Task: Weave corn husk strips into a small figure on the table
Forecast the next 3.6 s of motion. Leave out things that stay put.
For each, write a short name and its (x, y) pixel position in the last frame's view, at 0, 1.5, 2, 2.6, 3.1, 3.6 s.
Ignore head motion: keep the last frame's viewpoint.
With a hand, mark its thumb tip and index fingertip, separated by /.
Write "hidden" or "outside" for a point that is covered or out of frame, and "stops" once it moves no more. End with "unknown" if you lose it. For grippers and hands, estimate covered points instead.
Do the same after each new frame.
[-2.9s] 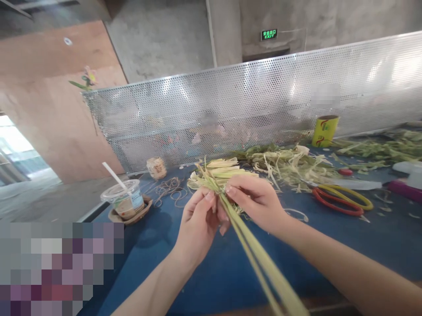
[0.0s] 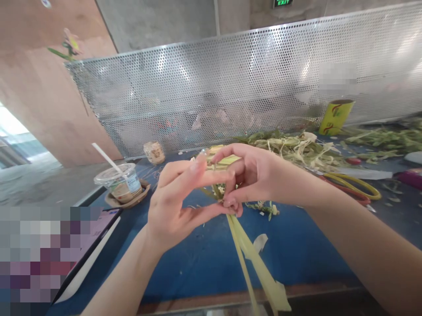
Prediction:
woven corn husk figure with long strips: (234, 223) (234, 211) (233, 211) (231, 211) (235, 212) (246, 205)
right hand: (228, 205)/(213, 166) (230, 193)/(221, 162) (229, 192)/(222, 162) (225, 190)/(219, 163) (228, 185)/(221, 160) (235, 179)/(231, 164)

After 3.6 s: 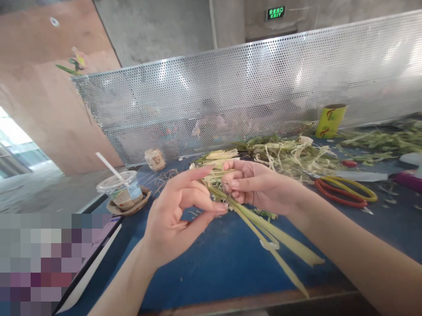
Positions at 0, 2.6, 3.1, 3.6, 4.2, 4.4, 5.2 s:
woven corn husk figure with long strips: (241, 210) (226, 221) (234, 215) (231, 212) (235, 213) (233, 212) (245, 203)
right hand: (231, 185)/(227, 171) (218, 195)/(221, 187) (227, 186)/(231, 178) (227, 186)/(232, 178) (228, 189)/(230, 188) (230, 189)/(227, 192) (241, 192)/(240, 202)

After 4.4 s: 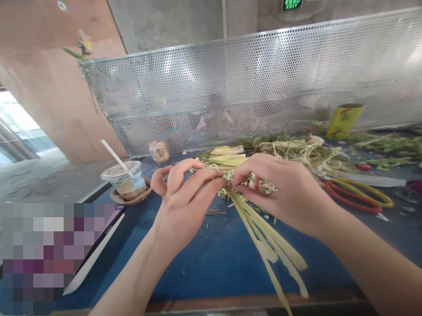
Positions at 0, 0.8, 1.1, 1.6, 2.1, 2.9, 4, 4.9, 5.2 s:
woven corn husk figure with long strips: (244, 208) (259, 199) (232, 192) (224, 193) (222, 196) (223, 202) (234, 201) (241, 219) (240, 218)
left hand: (215, 185)/(226, 183) (224, 198)/(235, 194) (218, 195)/(225, 175) (220, 197)/(195, 145) (216, 198)/(192, 147) (220, 208)/(200, 149) (190, 184)/(199, 160) (214, 208)/(218, 209) (217, 203)/(217, 207)
right hand: (242, 184)/(238, 187) (254, 187)/(255, 197) (243, 195)/(268, 225) (238, 209)/(243, 225) (237, 222)/(241, 226) (238, 221)/(235, 227) (242, 184)/(248, 202) (228, 199)/(230, 204) (229, 202)/(224, 204)

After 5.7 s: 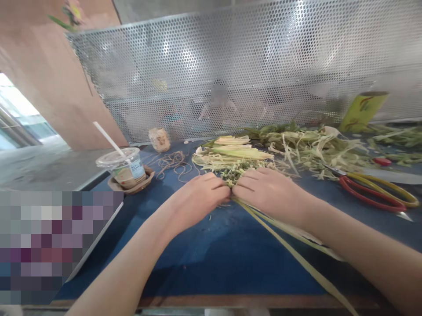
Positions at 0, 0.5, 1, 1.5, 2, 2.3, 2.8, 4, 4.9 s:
woven corn husk figure with long strips: (254, 212) (258, 213) (258, 213) (258, 211) (260, 213) (259, 210) (259, 208) (266, 204) (268, 203)
left hand: (224, 197)/(221, 202) (224, 201)/(227, 211) (239, 205)/(240, 182) (234, 188)/(223, 169) (237, 193)/(229, 165) (235, 186)/(222, 163) (229, 193)/(231, 172) (231, 173)/(225, 157) (241, 179)/(224, 150)
right hand: (240, 194)/(244, 197) (242, 199)/(253, 204) (242, 196)/(247, 197) (242, 195)/(251, 198) (243, 193)/(248, 196) (245, 192)/(248, 198) (245, 187)/(243, 191) (233, 181)/(240, 176) (231, 169)/(227, 148)

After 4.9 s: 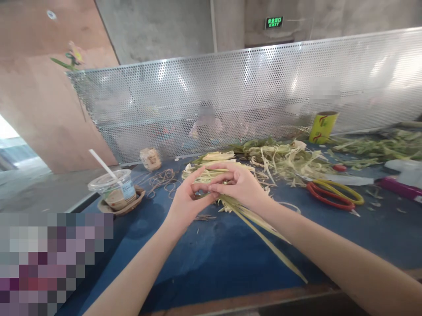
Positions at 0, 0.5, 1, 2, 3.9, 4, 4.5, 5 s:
woven corn husk figure with long strips: (241, 212) (238, 213) (237, 217) (239, 225) (242, 229) stops
red and yellow scissors: (326, 190) (325, 183) (325, 179) (276, 202) (271, 213) (267, 216) (264, 217) (259, 216)
left hand: (219, 193)/(206, 168) (217, 195)/(217, 196) (215, 199)/(216, 207) (212, 212)/(221, 209) (212, 210)/(217, 214) (213, 211)/(216, 214) (214, 210)/(221, 201) (214, 209)/(222, 201)

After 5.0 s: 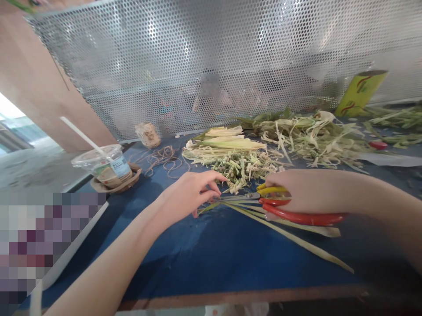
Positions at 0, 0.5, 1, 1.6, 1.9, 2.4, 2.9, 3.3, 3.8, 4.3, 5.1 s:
woven corn husk figure with long strips: (245, 210) (245, 210) (244, 210) (241, 207) (241, 207) (240, 207) (244, 220) (244, 220) (244, 220) (244, 220) (249, 215)
red and yellow scissors: (267, 197) (263, 196) (261, 197) (263, 197) (261, 197) (260, 199) (257, 201) (250, 182) (261, 184) (272, 185) (345, 180)
left hand: (217, 192)/(227, 182) (217, 192)/(227, 182) (220, 192)/(224, 187) (221, 188)/(218, 188) (219, 188)/(217, 187) (219, 190)/(216, 190) (222, 188)/(216, 188) (303, 135)/(302, 129) (352, 129)/(344, 112) (386, 91)/(403, 35) (244, 218)/(246, 211)
right hand: (270, 202)/(282, 201) (269, 204)/(278, 200) (268, 203)/(265, 196) (260, 208)/(280, 203) (260, 210)/(279, 205) (261, 215)/(280, 208) (259, 210)/(279, 209) (248, 186)/(258, 179) unknown

